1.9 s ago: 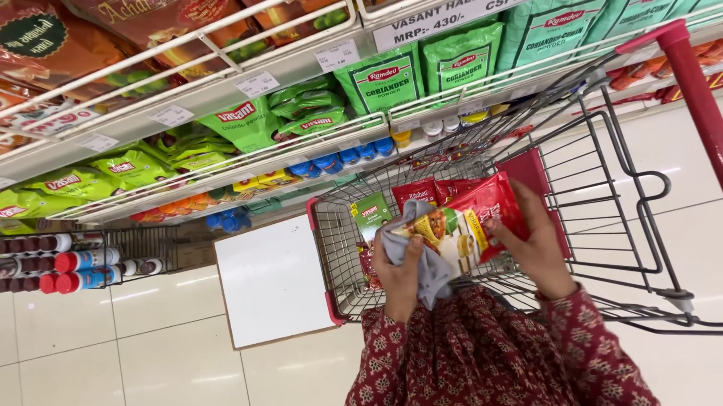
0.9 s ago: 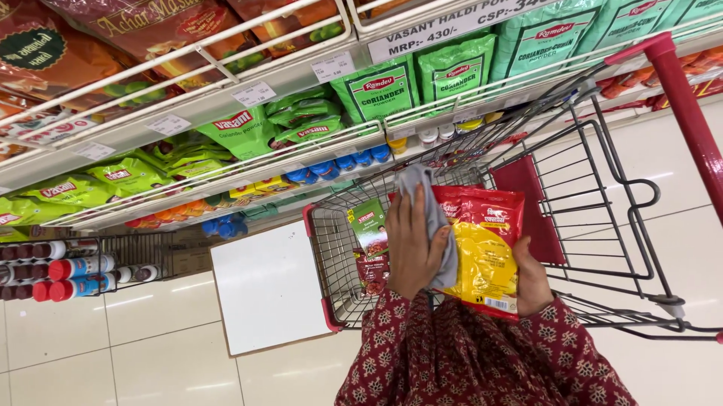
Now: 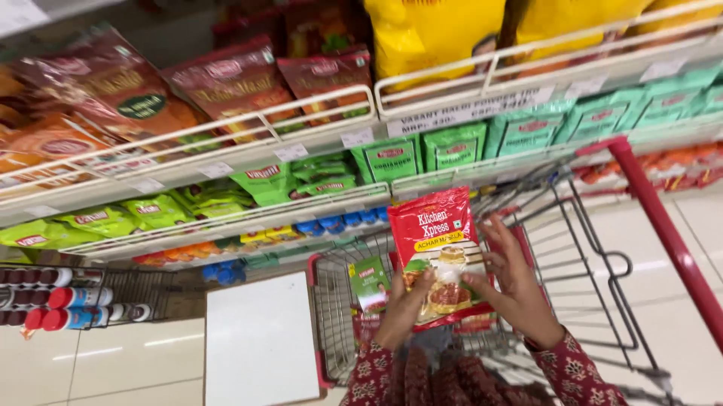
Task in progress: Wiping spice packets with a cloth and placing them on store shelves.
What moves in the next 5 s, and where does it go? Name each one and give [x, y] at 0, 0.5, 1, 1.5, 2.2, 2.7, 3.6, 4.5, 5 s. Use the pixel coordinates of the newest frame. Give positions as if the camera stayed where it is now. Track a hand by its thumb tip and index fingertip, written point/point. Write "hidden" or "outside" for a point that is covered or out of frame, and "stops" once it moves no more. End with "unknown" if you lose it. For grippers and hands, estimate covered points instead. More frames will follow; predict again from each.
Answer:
grey cloth: hidden hidden hidden hidden hidden [417, 288] [434, 292] [445, 258] [440, 241]
red Kitchen Xpress spice packet: [441, 259] [400, 60] outside outside outside hidden hidden hidden hidden
red Kitchen Xpress spice packet: hidden hidden hidden hidden hidden [457, 256] [470, 263] [478, 276] [469, 274]
left hand: [427, 271]/[419, 253] [348, 88]/[271, 1] outside outside outside [393, 230]/[389, 241] [434, 289]/[429, 278] [469, 309]/[470, 296] [461, 255]/[460, 243]
right hand: [468, 277]/[493, 216] [451, 125]/[474, 9] outside outside outside [490, 209]/[482, 204] [478, 255]/[467, 228] [478, 269]/[467, 269] [491, 258]/[466, 258]

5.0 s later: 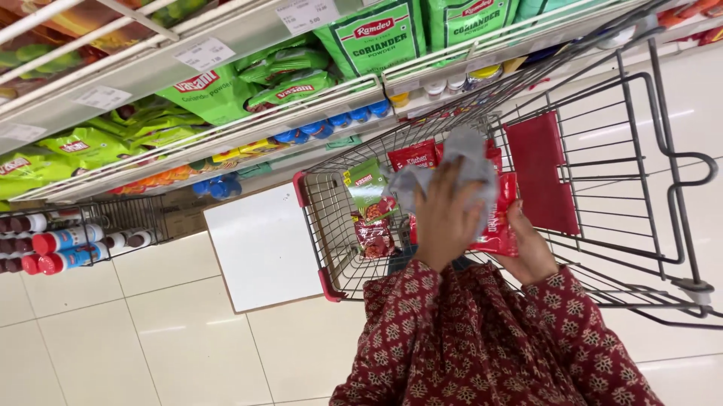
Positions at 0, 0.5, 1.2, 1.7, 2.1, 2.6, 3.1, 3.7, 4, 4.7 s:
grey cloth: [454, 180] [451, 189] [420, 238] [485, 234] [489, 215] [466, 214] [430, 192] [438, 244] hidden hidden
red Kitchen Xpress spice packet: [488, 217] [475, 218] [471, 215] [506, 203] [516, 210] [498, 227] [476, 239] [463, 227] [442, 200] hidden
left hand: [481, 200]/[480, 184] [503, 242]/[507, 218] [437, 230]/[421, 212] [535, 310]/[535, 258] [536, 255]/[548, 211] [508, 270]/[513, 227] [445, 209]/[428, 174] [439, 229]/[446, 208] [434, 208]/[423, 178] unknown
right hand: [519, 200]/[485, 197] [508, 208]/[483, 202] [511, 194]/[503, 181] [542, 203]/[497, 187] [539, 204]/[508, 189] [529, 208]/[494, 196] [516, 211]/[485, 205] [478, 209]/[469, 194] [463, 222]/[472, 174] unknown

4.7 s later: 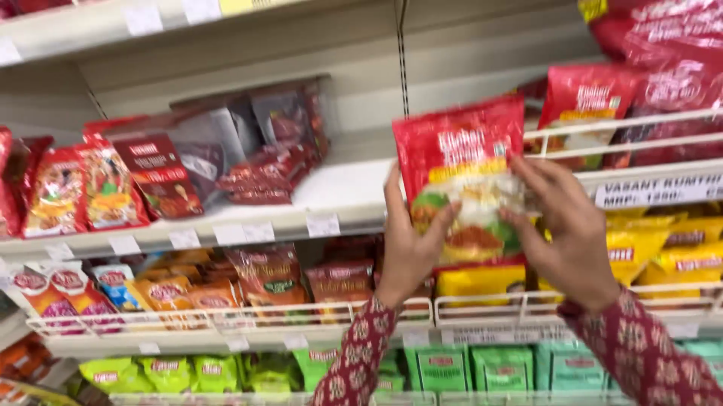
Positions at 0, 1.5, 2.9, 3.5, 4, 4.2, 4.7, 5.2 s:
red Kitchen Xpress spice packet: [465, 192] [458, 133] hidden hidden hidden hidden hidden hidden
left hand: [455, 204]/[407, 156] [419, 119]/[422, 105] outside outside outside outside outside outside
right hand: [505, 214]/[513, 161] [482, 128]/[482, 108] outside outside outside outside outside outside

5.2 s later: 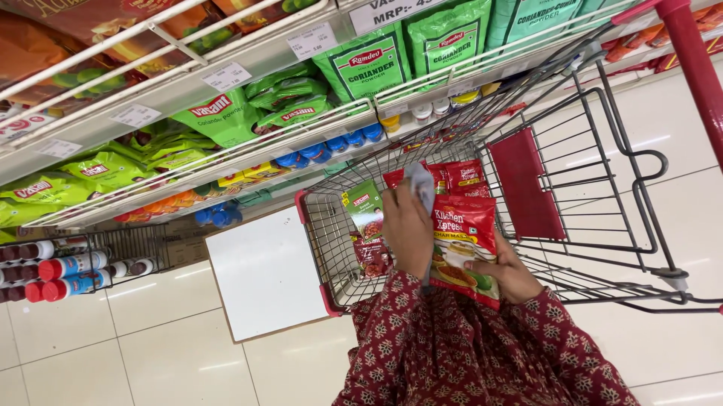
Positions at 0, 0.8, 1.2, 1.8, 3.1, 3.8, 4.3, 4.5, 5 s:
grey cloth: [420, 194] [430, 239] [421, 223] [468, 300] hidden hidden hidden hidden hidden
red Kitchen Xpress spice packet: [463, 248] [489, 205] [476, 230] [465, 235] outside hidden hidden hidden hidden
left hand: [412, 194]/[406, 180] [471, 252]/[474, 233] [401, 199]/[416, 188] [463, 226]/[477, 224] [408, 47]/[410, 3] unknown
right hand: [469, 271]/[472, 219] [537, 190]/[497, 182] [521, 206]/[487, 208] [499, 208]/[507, 190] outside unknown

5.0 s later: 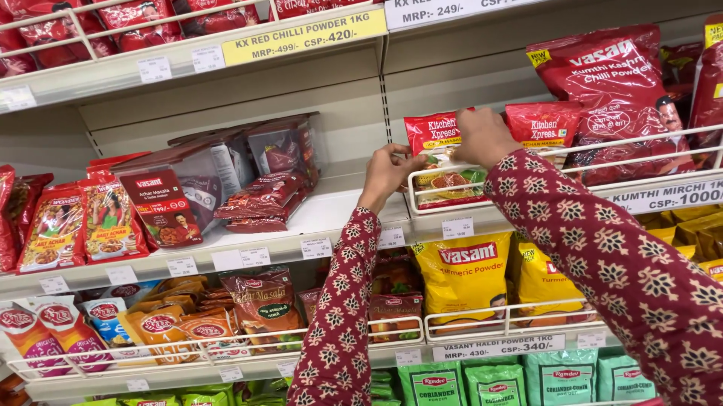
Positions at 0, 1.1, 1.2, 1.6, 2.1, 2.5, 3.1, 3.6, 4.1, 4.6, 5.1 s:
left hand: [427, 161]/[411, 154] outside outside outside outside outside outside outside outside outside outside
right hand: [454, 164]/[465, 127] outside outside outside outside outside outside outside outside outside outside

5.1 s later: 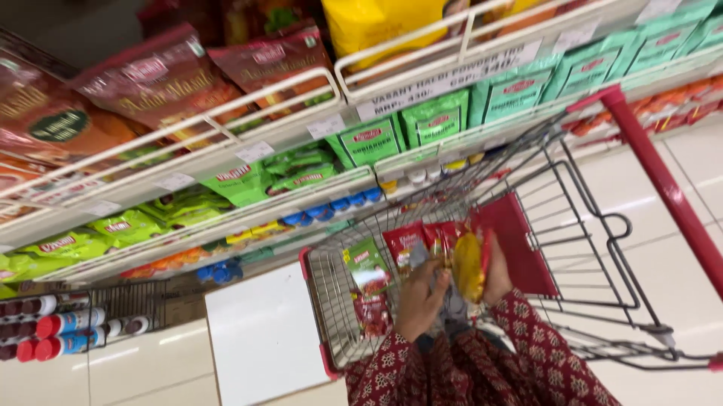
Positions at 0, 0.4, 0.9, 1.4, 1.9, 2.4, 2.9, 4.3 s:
red Kitchen Xpress spice packet: [472, 265] [448, 225] outside outside outside outside outside outside
left hand: [443, 271]/[437, 269] [433, 219]/[429, 198] unknown
right hand: [492, 228]/[463, 222] [469, 218]/[478, 179] unknown

